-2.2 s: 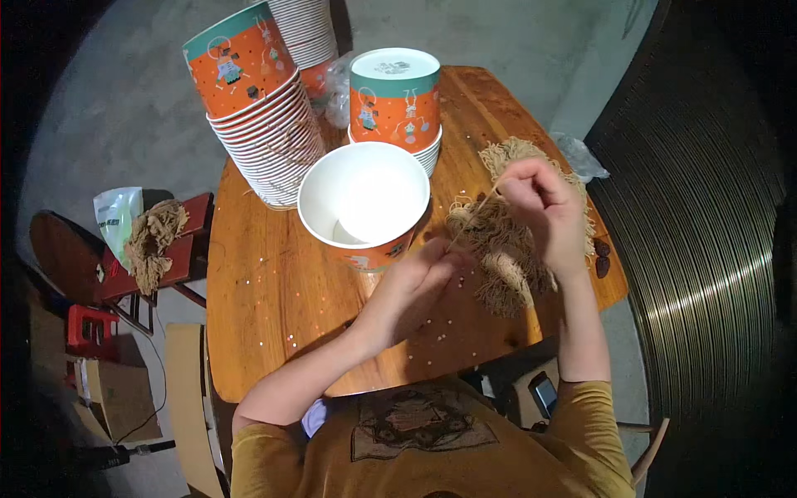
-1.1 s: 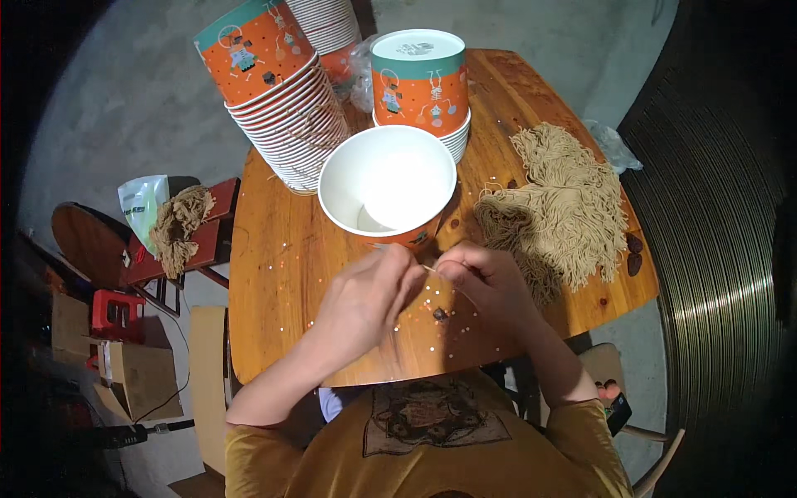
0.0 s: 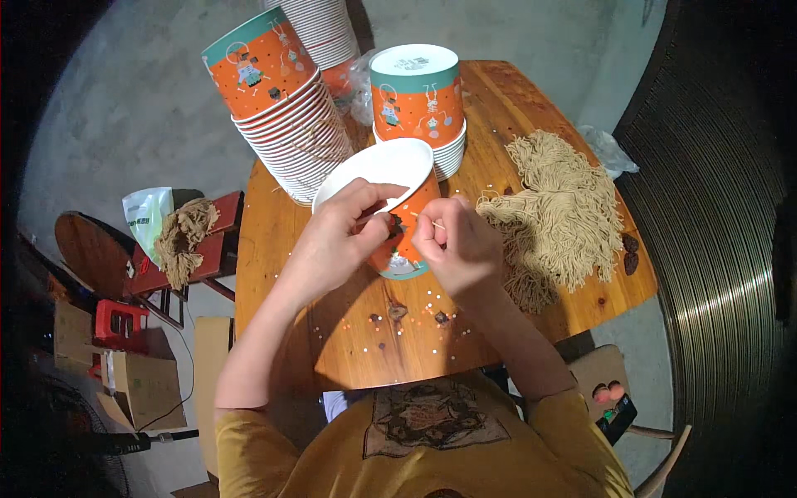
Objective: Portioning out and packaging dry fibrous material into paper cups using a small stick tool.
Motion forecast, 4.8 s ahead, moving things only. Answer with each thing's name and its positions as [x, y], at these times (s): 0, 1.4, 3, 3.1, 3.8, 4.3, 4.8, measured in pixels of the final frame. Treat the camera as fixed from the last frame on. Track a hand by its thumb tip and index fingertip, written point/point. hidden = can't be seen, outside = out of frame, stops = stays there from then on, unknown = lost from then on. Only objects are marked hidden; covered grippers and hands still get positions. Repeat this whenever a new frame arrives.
orange paper cup with white interior: [380, 207] [393, 202] [399, 199] [400, 200] [404, 206] [407, 211] [407, 213]
strand of tan twine: [435, 225] [447, 222] [462, 211] [464, 212] [462, 211] [465, 209] [451, 221]
left hand: [381, 217]/[398, 194] [424, 196]/[419, 191] [454, 207]/[455, 212] [455, 207]/[456, 212] [454, 207]/[457, 212] [457, 210]/[459, 216] [454, 215]/[460, 215]
right hand: [421, 223]/[435, 217] [460, 218]/[465, 215] [470, 212]/[473, 208] [469, 214]/[473, 210] [457, 223]/[473, 218] [468, 223]/[476, 222] [448, 233]/[459, 232]

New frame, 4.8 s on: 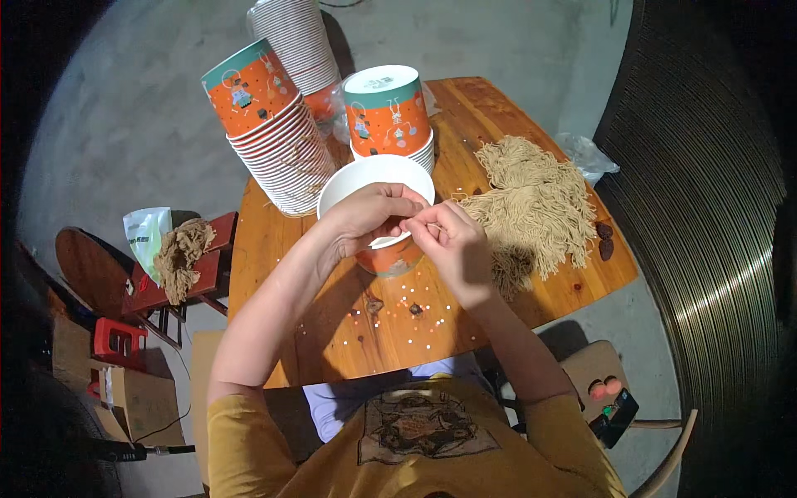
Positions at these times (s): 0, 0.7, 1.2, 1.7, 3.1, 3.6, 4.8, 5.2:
strand of tan twine: [417, 215] [427, 216] [424, 223] [427, 226] [429, 219] [432, 227] stops
left hand: [420, 210]/[425, 211] [411, 224]/[412, 200] [410, 233]/[412, 223] [411, 229]/[406, 225] [420, 224]/[421, 209] [420, 222]/[412, 229] [413, 232]/[409, 232] [418, 226]/[412, 227]
right hand: [414, 226]/[424, 225] [421, 223]/[428, 218] [426, 229]/[431, 224] [430, 231]/[439, 227] [435, 218]/[437, 217] [442, 226]/[444, 217] [423, 230]/[428, 229] [430, 235]/[436, 226]

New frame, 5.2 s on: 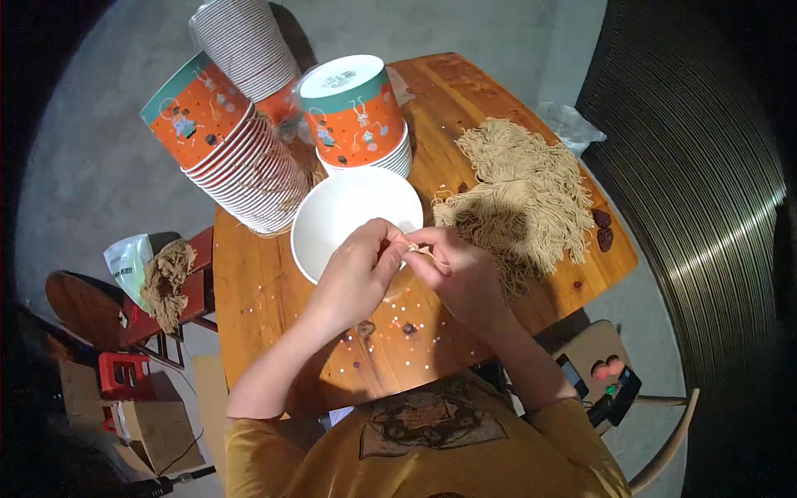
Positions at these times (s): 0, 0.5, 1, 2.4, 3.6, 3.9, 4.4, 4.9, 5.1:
left hand: [401, 247]/[394, 246] [408, 253]/[400, 254] [407, 249]/[404, 251] [402, 248]/[403, 249] [399, 245]/[406, 246] [400, 243]/[407, 246] [396, 230]/[399, 233] [400, 240]/[407, 233] [403, 240]/[415, 230]
right hand: [415, 254]/[421, 243] [427, 244]/[426, 240] [445, 246]/[436, 248] [420, 255]/[424, 245] [418, 254]/[428, 246] [414, 255]/[423, 250] [421, 251]/[427, 249] [444, 218]/[441, 212] [438, 218]/[435, 214]

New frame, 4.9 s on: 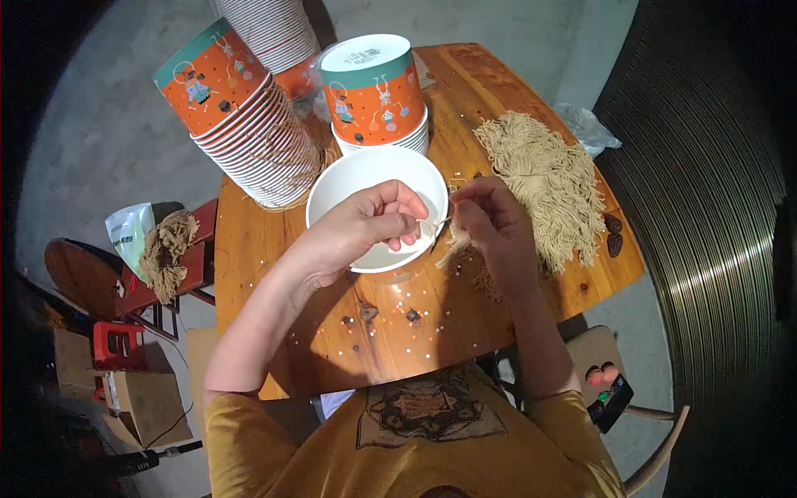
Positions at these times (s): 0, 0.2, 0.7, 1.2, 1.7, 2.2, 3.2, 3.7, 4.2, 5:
orange paper cup with white interior: [377, 213] [376, 213] [383, 212] [393, 208] [391, 207] [393, 209] [381, 215] stops
strand of tan twine: [437, 225] [440, 225] [444, 234] [449, 228] [447, 226] [444, 226] [436, 223] [443, 234] [445, 244] [441, 248]
left hand: [413, 223]/[420, 217] [418, 224]/[430, 214] [436, 239]/[435, 230] [438, 232]/[439, 227] [433, 229]/[433, 224] [429, 217]/[433, 216] [438, 238]/[436, 238] [441, 233]/[440, 238] [442, 237]/[442, 241] [439, 239]/[444, 232]
right hand: [460, 205]/[457, 198] [453, 204]/[451, 200] [453, 214]/[450, 205] [464, 204]/[458, 196] [469, 205]/[465, 199] [457, 230]/[459, 245] [440, 214]/[444, 207] [449, 256]/[457, 239] [445, 263]/[456, 251] [438, 261]/[445, 250]

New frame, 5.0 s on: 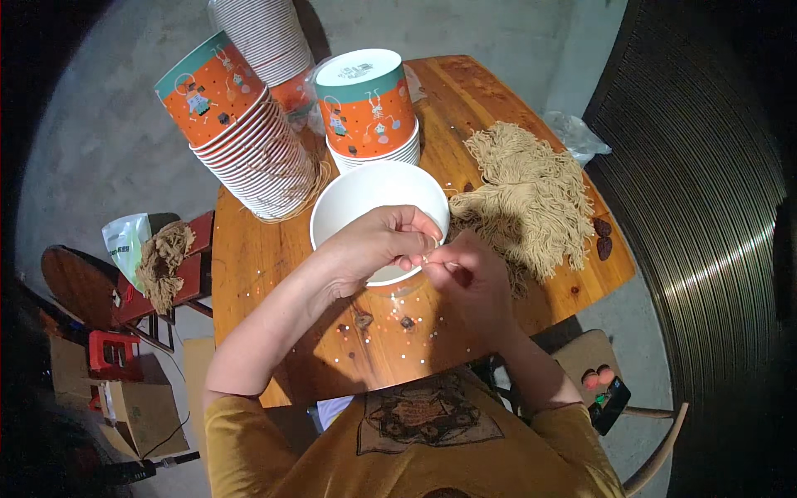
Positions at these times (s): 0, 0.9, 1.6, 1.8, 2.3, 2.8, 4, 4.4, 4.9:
strand of tan twine: [432, 255] [449, 245] [429, 256] [433, 258] [433, 249] [431, 248] [435, 254] [433, 253] [439, 248]
left hand: [430, 246]/[434, 239] [447, 249]/[442, 248] [430, 246]/[434, 239] [430, 243]/[434, 239] [430, 247]/[436, 237] [432, 269]/[442, 235] [425, 261]/[435, 232] [425, 259]/[436, 232] [440, 259]/[442, 245]
right hand: [430, 268]/[436, 257] [456, 247]/[455, 249] [428, 275]/[431, 261] [440, 266]/[441, 254] [437, 264]/[434, 257] [442, 259]/[434, 253] [445, 253]/[451, 246] [443, 255]/[450, 250] [446, 248]/[448, 246]

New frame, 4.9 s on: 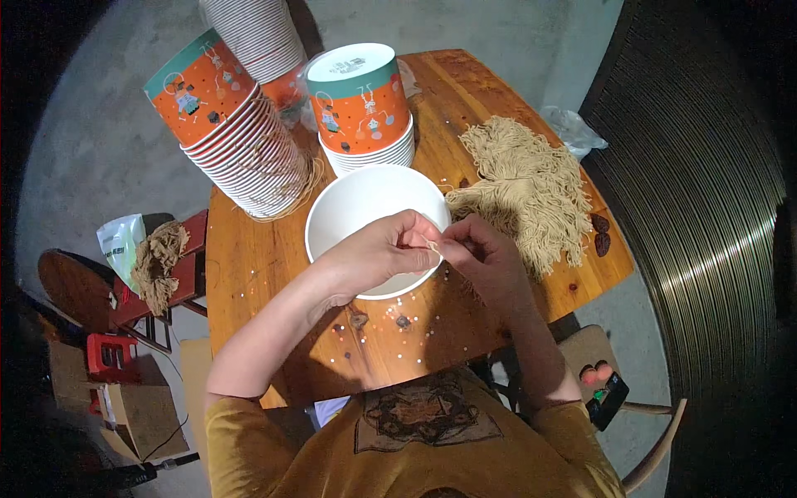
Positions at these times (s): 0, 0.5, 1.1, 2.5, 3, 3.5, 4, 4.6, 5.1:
strand of tan twine: [435, 247] [438, 250] [438, 252] [443, 253] [448, 260] [448, 255] [443, 252] stops
left hand: [436, 258]/[437, 243] [428, 254]/[426, 250] [424, 251]/[421, 247] [438, 249]/[434, 222] [436, 253]/[434, 227] [442, 261]/[443, 232] [424, 254]/[425, 249] [430, 253]/[427, 245] [430, 237]/[424, 234]
right hand: [442, 246]/[444, 244] [448, 249]/[454, 242] [448, 256]/[456, 249] [453, 262]/[454, 246] [458, 242]/[451, 248] [450, 247]/[450, 245] [455, 245]/[453, 246] stops

